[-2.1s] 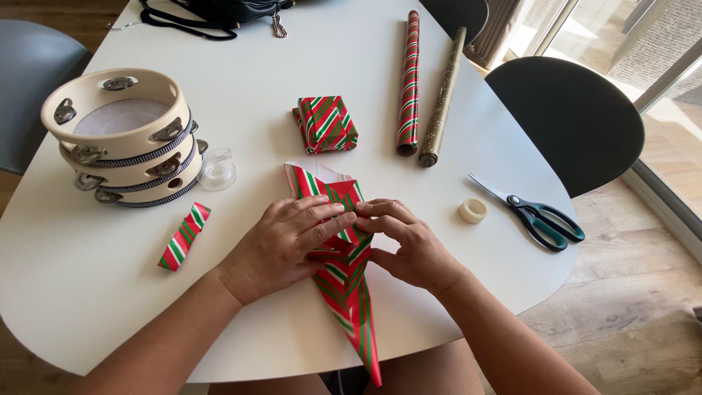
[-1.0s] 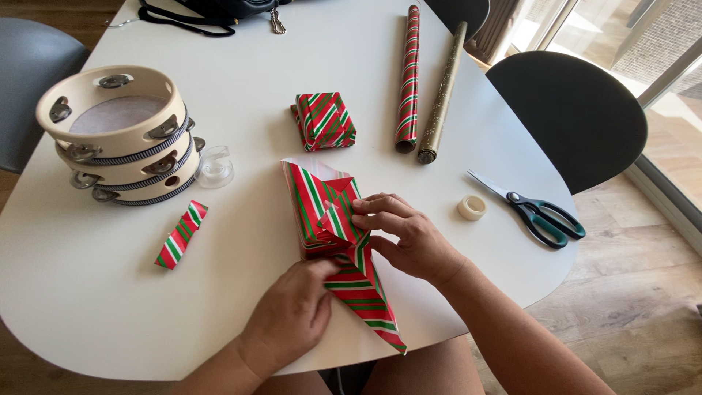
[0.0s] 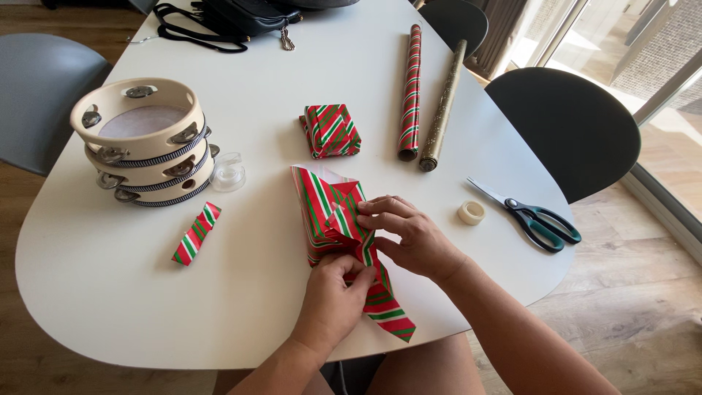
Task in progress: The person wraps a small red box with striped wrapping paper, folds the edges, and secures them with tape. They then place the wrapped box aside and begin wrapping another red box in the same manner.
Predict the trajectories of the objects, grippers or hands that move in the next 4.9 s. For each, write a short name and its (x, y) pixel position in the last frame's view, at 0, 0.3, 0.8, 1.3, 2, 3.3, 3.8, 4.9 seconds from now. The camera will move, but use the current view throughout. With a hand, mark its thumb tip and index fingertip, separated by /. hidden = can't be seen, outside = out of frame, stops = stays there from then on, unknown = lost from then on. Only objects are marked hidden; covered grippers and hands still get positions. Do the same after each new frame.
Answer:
red box partly wrapped in striped paper: (337, 230) (334, 228) (335, 222) (336, 222) (335, 214) stops
left hand: (373, 267)/(364, 274) (346, 264)/(342, 272) (350, 319)/(349, 288) (344, 304)/(340, 278) (327, 311)/(338, 284) (298, 255)/(286, 234) (349, 302)/(340, 253) (312, 246)/(292, 201)
right hand: (373, 246)/(358, 222) (367, 249)/(357, 222) (353, 255)/(356, 218) (355, 248)/(353, 215) (355, 245)/(354, 210) (344, 247)/(357, 212) (354, 235)/(359, 209) (348, 233)/(345, 218)

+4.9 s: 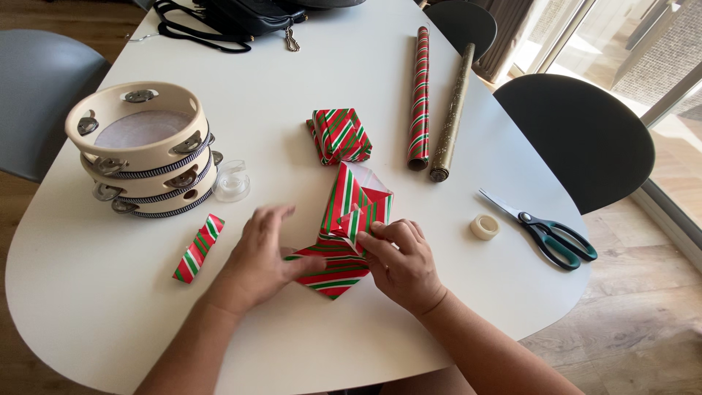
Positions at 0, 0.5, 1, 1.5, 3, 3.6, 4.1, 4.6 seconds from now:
left hand: (324, 262)/(303, 214) (304, 269)/(286, 238) (350, 330)/(349, 280) (347, 311)/(354, 286) (347, 277)/(344, 252) (351, 325)/(352, 295) (334, 273)/(335, 265) (347, 274)/(354, 262)
right hand: (363, 249)/(361, 234) (353, 259)/(369, 229) (371, 309)/(369, 233) (384, 290)/(370, 225) (384, 276)/(391, 258) (372, 263)/(369, 236) (365, 256)/(356, 253) (357, 245)/(362, 234)

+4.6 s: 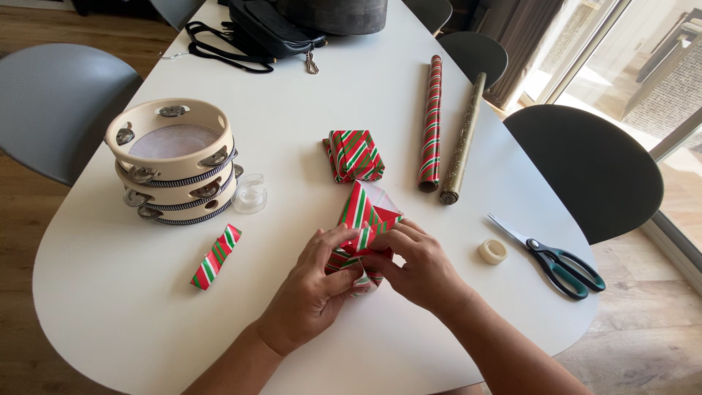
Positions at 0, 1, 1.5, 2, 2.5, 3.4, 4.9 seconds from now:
left hand: (359, 286)/(367, 274) (346, 249)/(338, 237) (361, 281)/(350, 265) (359, 272)/(339, 252) (365, 267)/(345, 248) (357, 231)/(356, 223) (346, 273)/(334, 267)
right hand: (369, 259)/(374, 248) (365, 255)/(371, 250) (369, 253)/(375, 250) (372, 251)/(380, 249) (372, 264)/(369, 256) (365, 243)/(374, 241) (379, 279)/(383, 262)

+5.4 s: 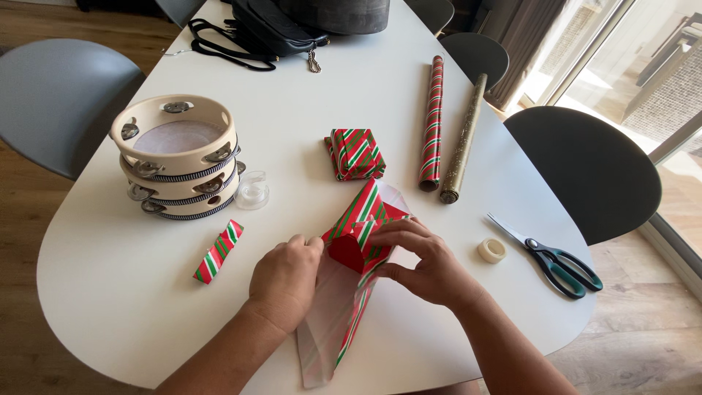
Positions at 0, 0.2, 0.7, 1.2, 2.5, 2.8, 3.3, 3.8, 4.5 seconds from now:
left hand: (308, 270)/(308, 258) (308, 261)/(309, 252) (361, 308)/(332, 252) (313, 268)/(310, 239) (311, 252)/(298, 254) (309, 297)/(295, 297) (327, 302)/(323, 294) (348, 266)/(326, 273) (338, 235)/(350, 244)
right hand: (376, 270)/(373, 244) (368, 266)/(371, 224) (354, 251)/(365, 228) (354, 244)/(371, 231) (343, 240)/(371, 231) (341, 239)/(372, 230) (348, 230)/(370, 231) (350, 229)/(371, 231) (355, 241)/(364, 224)

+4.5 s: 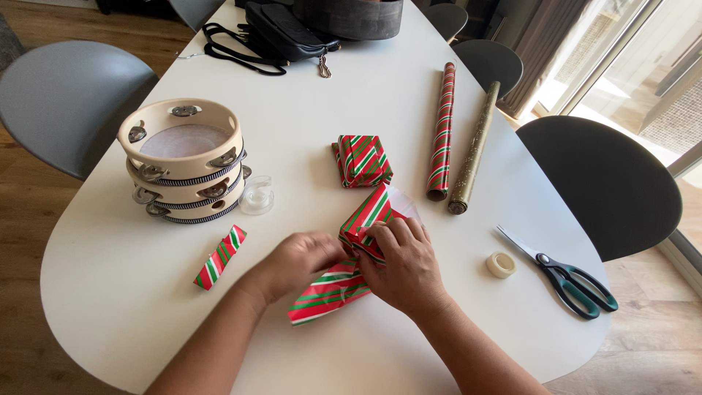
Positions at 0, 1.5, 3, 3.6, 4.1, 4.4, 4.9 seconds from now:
red box partly wrapped in striped paper: (363, 244) (380, 250) (374, 251) stops
left hand: (342, 245)/(354, 254) (354, 295)/(359, 287) (370, 322)/(368, 309) (352, 292)/(356, 277) (358, 329)/(334, 285) (355, 300)/(339, 293) (364, 318)/(382, 293)
right hand: (359, 252)/(369, 234) (388, 289)/(401, 267) (397, 285)/(384, 275) (376, 316)/(381, 253) (393, 280)/(375, 259) (394, 307)/(380, 250) (389, 332)/(391, 289)

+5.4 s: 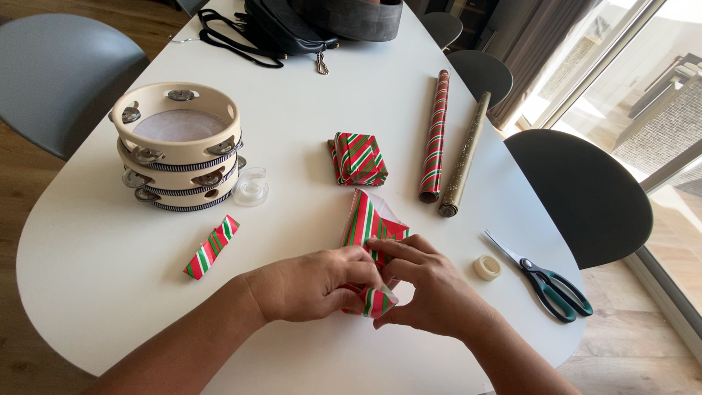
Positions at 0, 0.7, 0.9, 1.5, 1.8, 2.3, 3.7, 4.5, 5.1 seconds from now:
left hand: (362, 305)/(377, 294) (363, 295)/(350, 275) (378, 303)/(379, 304) (345, 303)/(348, 283) (347, 288)/(336, 291) (353, 299)/(353, 275) (361, 294)/(370, 260) (361, 286)/(358, 281) (354, 288)/(351, 285)
right hand: (379, 327)/(389, 292) (378, 301)/(394, 293) (375, 307)/(379, 286) (379, 284)/(375, 274) (374, 282)/(376, 276) (389, 285)/(373, 268) (393, 278)/(382, 260) (393, 272)/(387, 256) (388, 264)/(401, 264)

